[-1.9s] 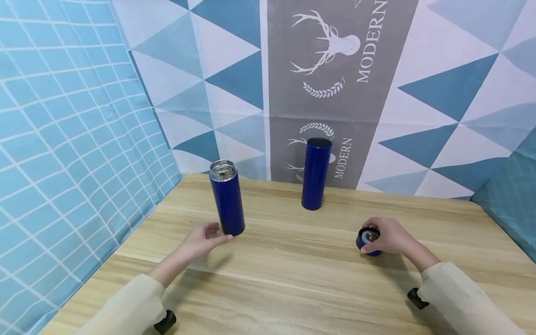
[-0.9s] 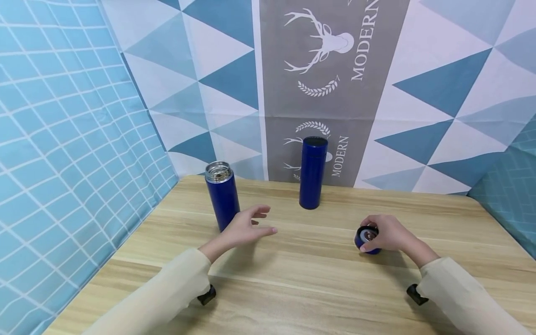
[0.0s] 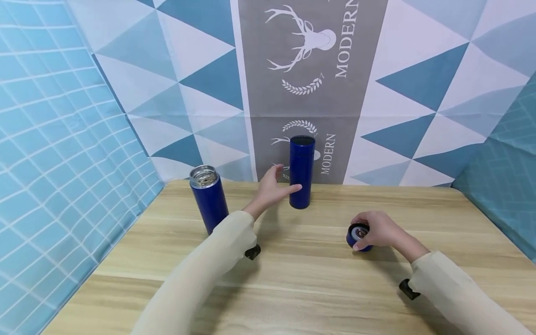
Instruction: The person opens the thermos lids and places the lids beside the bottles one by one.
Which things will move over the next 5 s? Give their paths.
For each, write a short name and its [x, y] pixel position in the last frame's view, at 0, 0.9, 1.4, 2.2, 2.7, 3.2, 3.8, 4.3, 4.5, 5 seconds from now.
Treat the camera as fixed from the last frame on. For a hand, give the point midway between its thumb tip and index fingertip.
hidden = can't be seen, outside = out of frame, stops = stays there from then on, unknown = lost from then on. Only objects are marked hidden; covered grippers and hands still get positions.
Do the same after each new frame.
blue thermos bottle: [301, 176] [301, 175] [301, 176] [300, 188] [292, 205] [286, 217] [289, 226] [293, 232] [295, 235] [293, 241]
blue thermos lid with black top: [302, 144] [302, 144] [302, 144] [305, 160] [293, 171] [286, 182] [290, 192] [295, 195] [297, 196] [295, 204]
left hand: [287, 176] [297, 168] [298, 171] [298, 183] [290, 198] [284, 210] [287, 220] [292, 225] [293, 227] [292, 234]
right hand: [349, 240] [349, 239] [349, 238] [350, 240] [349, 240] [348, 240] [334, 227] [321, 216] [316, 210] [297, 206]

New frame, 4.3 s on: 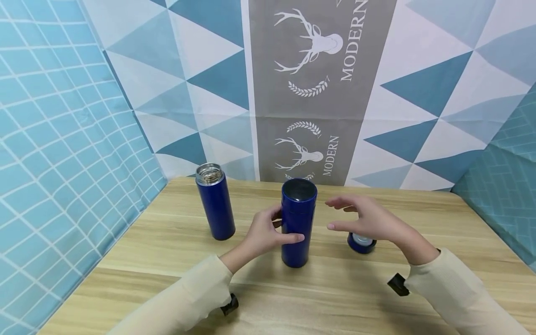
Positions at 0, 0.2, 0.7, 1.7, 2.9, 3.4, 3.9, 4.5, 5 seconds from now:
left hand: [295, 224] [296, 226] [296, 233] [299, 232] [299, 239] stops
right hand: [324, 216] [319, 210] [302, 205] [286, 202] [287, 204] [288, 204] [288, 206] [287, 209] [288, 211]

